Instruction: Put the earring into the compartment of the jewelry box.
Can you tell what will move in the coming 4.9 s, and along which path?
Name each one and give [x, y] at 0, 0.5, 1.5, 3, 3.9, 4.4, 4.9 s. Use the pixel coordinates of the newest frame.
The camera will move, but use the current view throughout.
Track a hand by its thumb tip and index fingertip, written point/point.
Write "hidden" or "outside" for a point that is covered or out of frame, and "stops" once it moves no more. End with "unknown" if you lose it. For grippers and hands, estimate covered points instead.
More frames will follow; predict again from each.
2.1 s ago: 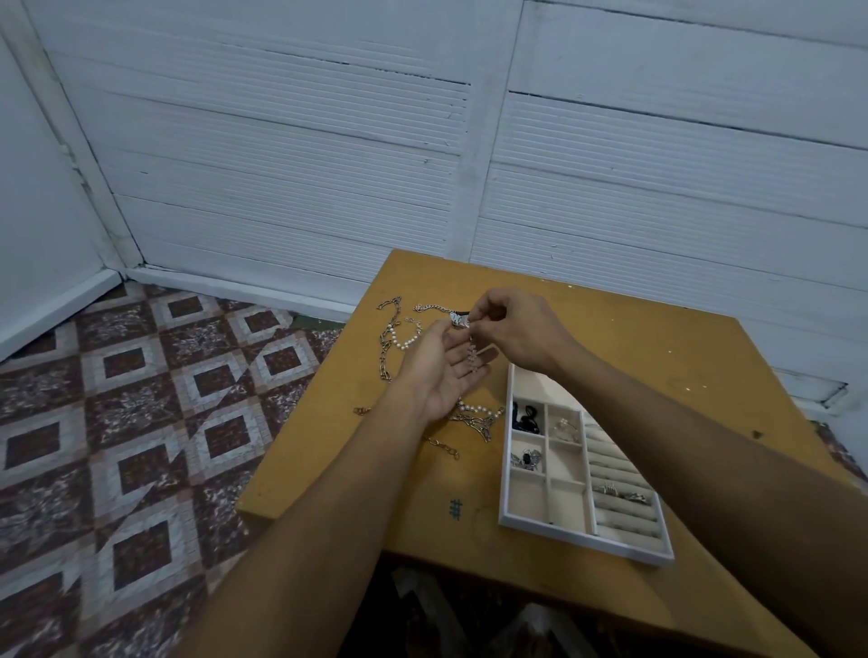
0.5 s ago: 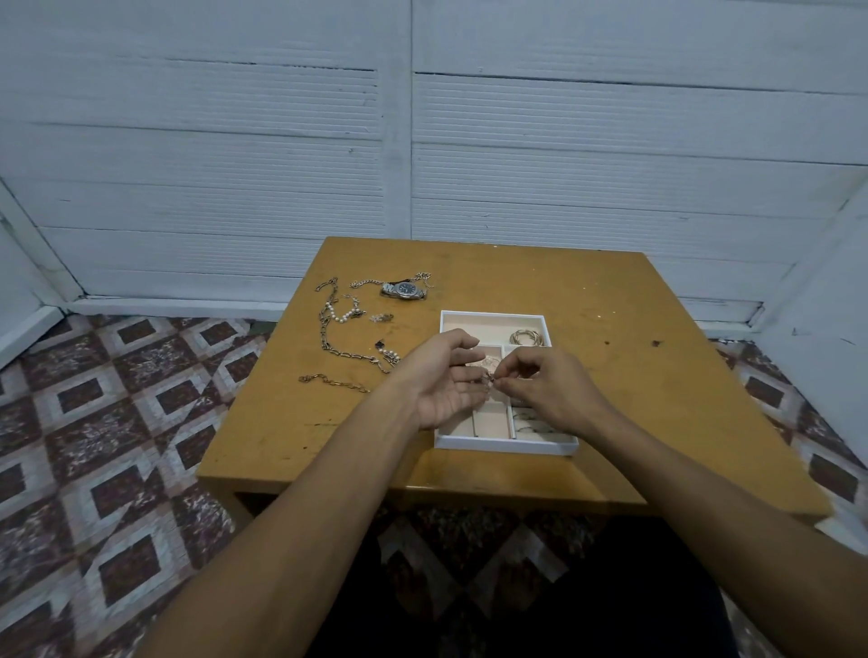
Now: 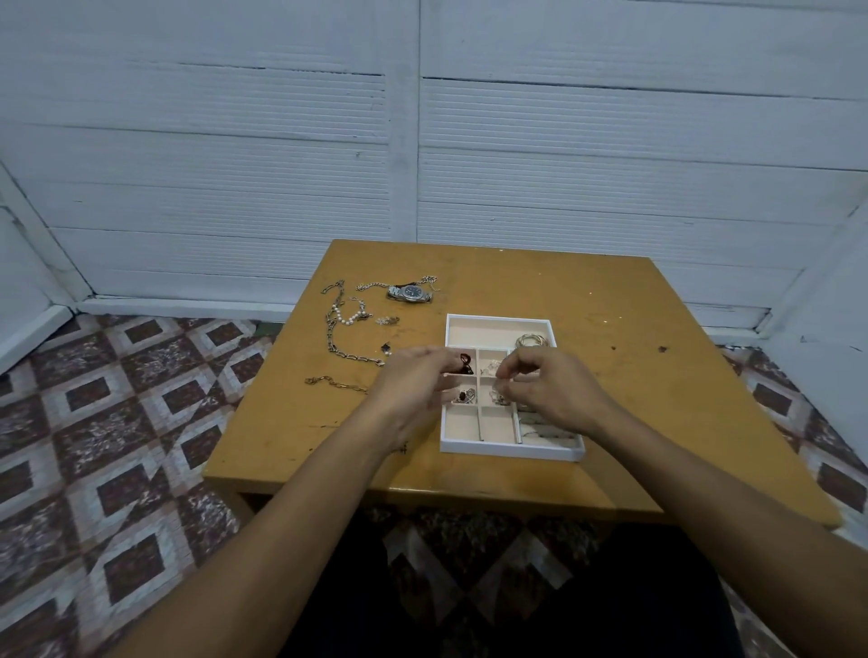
small silver earring: [388, 320] [388, 320] [388, 320] [443, 333] [499, 388] [501, 396] hidden
left hand: [452, 359]/[462, 359] [374, 346]/[381, 345] [389, 336]/[383, 329] [415, 309]/[446, 329] [478, 328]/[499, 363] [478, 331]/[486, 359] [374, 370]/[386, 374]
right hand: [498, 386]/[499, 381] [417, 338]/[408, 332] [396, 307]/[394, 307] [445, 319]/[446, 320] [497, 378]/[495, 376] [509, 386]/[503, 387] [419, 381]/[412, 360]

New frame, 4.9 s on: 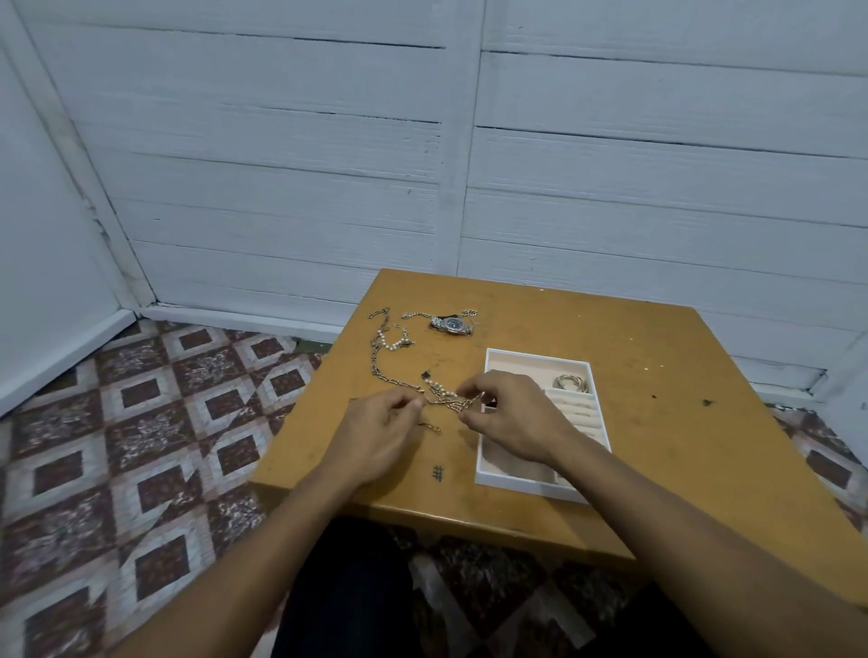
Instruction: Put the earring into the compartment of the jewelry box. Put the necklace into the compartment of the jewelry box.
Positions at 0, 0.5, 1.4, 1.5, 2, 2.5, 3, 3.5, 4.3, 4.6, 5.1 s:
gold link chain: [427, 426] [427, 426] [422, 378] [425, 370] [449, 379] [452, 409] [469, 416] [488, 438] [497, 461] stops
left hand: [419, 397]/[428, 401] [374, 432]/[375, 414] [412, 377]/[439, 395] [424, 387]/[440, 390] [430, 377]/[464, 390] [440, 378]/[469, 384] [453, 374]/[483, 384] [470, 381]/[502, 398] [474, 381]/[496, 399] [455, 401]/[472, 402] [435, 412]/[433, 399]
right hand: [459, 411]/[454, 390] [433, 419]/[431, 422] [423, 355]/[425, 359] [424, 343]/[427, 348] [444, 318]/[447, 321] [470, 374]/[472, 376] [500, 416]/[489, 416] [495, 417]/[487, 415] [498, 435]/[498, 432] [494, 440]/[495, 435] [475, 399]/[466, 400]

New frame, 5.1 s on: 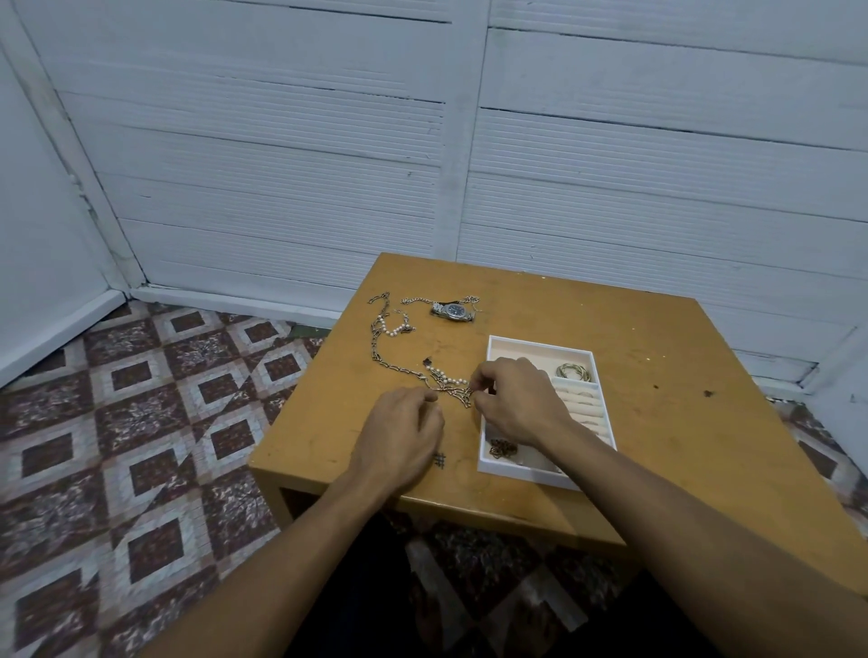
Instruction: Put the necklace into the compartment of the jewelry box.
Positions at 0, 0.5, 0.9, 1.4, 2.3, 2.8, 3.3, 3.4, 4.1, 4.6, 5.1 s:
pearl strand with black charm: [446, 377] [446, 377] [434, 363] [453, 354] [484, 351] [492, 366] [513, 414] [517, 425] [543, 453] stops
left hand: [438, 399]/[436, 386] [435, 409]/[429, 382] [427, 401]/[428, 380] [432, 348]/[440, 340] [452, 322]/[497, 343] [468, 340]/[506, 355] [488, 371]/[528, 391] [492, 377]/[530, 399] [514, 383]/[530, 399] [441, 365]/[450, 374] [391, 332]/[394, 333]
right hand: [479, 387]/[470, 387] [454, 370]/[453, 374] [459, 359]/[459, 363] [463, 334]/[460, 342] [481, 314]/[476, 315] [499, 349]/[492, 345] [525, 409]/[514, 404] [529, 420]/[518, 417] [558, 450]/[553, 447] [493, 396]/[489, 391] [421, 343]/[416, 320]

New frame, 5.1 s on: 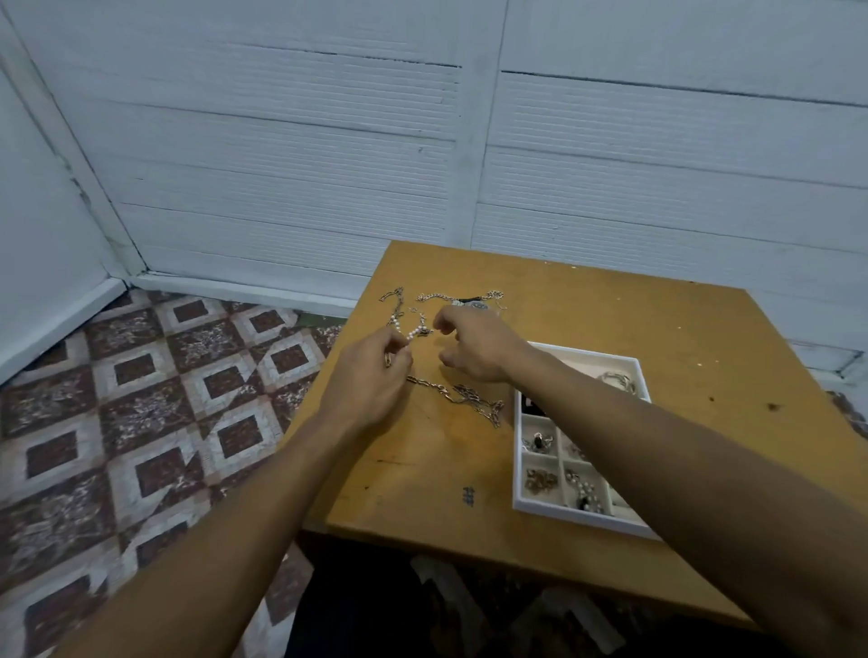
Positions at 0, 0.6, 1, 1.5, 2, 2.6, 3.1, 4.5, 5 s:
pearl strand with black charm: [411, 332] [399, 328] [411, 321] [425, 299] [455, 307] [477, 308] [477, 306] [572, 452] [572, 462]
left hand: [408, 343]/[411, 343] [394, 350]/[391, 341] [389, 318]/[394, 313] [383, 291]/[404, 290] [457, 325]/[474, 300] [467, 311]/[486, 309] [470, 317]/[489, 314] [577, 428]/[601, 434] [571, 423]/[601, 442]
right hand: [443, 352]/[436, 324] [406, 332]/[411, 331] [415, 307]/[417, 307] [427, 272]/[423, 269] [450, 279]/[448, 270] [502, 311]/[503, 307] [515, 289]/[510, 286] [596, 451]/[588, 444] [603, 472]/[590, 460]

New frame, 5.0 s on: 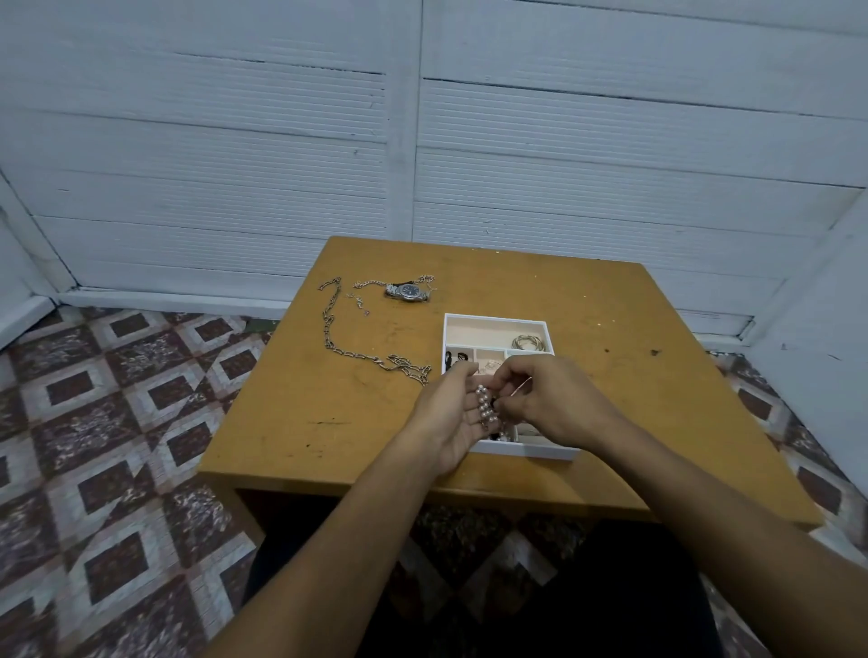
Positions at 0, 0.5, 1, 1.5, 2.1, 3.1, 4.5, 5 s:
pearl strand with black charm: [486, 404] [501, 429] stops
thin delicate necklace: [361, 304] [361, 304] [361, 304] [361, 304] [361, 304] [374, 299] [429, 271] [438, 318]
left hand: [478, 369]/[504, 382] [482, 367]/[502, 382] [405, 362]/[424, 369] [339, 363]/[337, 351] [336, 371]/[329, 348] [339, 274]/[361, 278] [423, 297]/[453, 309] [419, 283]/[444, 279]
right hand: [505, 405]/[493, 395] [509, 412]/[504, 409] [452, 388]/[454, 385] [377, 338]/[389, 330] [369, 308]/[371, 310] [372, 277]/[366, 280] [434, 232]/[427, 232] [469, 301]/[464, 299]

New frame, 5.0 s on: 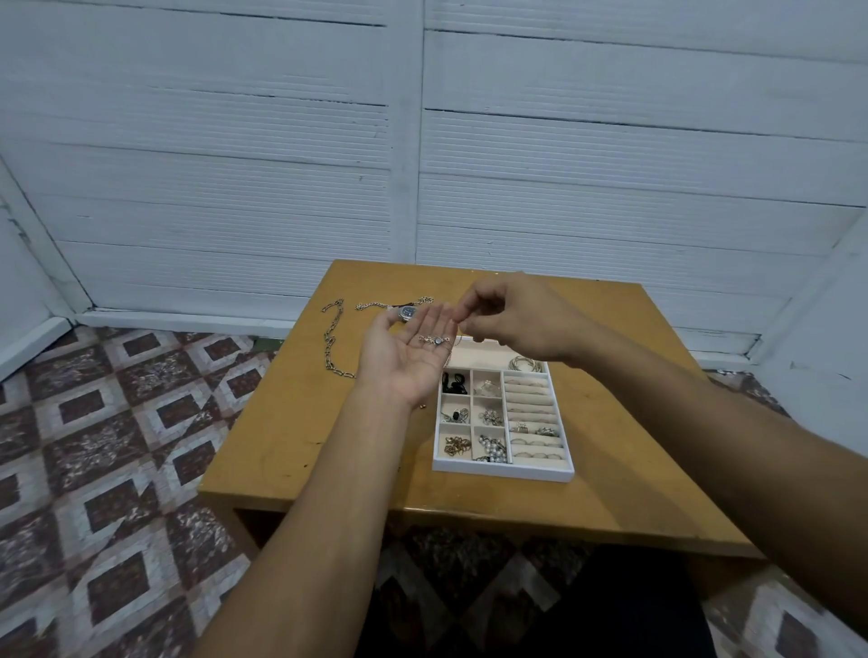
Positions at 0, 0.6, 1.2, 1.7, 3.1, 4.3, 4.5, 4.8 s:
thin delicate necklace: [434, 341] [455, 326] [435, 338] [438, 351] [436, 396] hidden hidden hidden
left hand: [414, 307]/[438, 304] [463, 327]/[497, 337] [429, 345]/[455, 338] [427, 330]/[444, 318] [421, 362]/[450, 376] [332, 354]/[349, 358] [348, 364]/[361, 372] [354, 366]/[364, 371]
right hand: [461, 326]/[456, 323] [457, 276]/[450, 273] [461, 312]/[455, 311] [474, 373]/[470, 371] [456, 387]/[447, 390] [430, 371]/[422, 371] [412, 384]/[414, 377] [397, 363]/[400, 360]

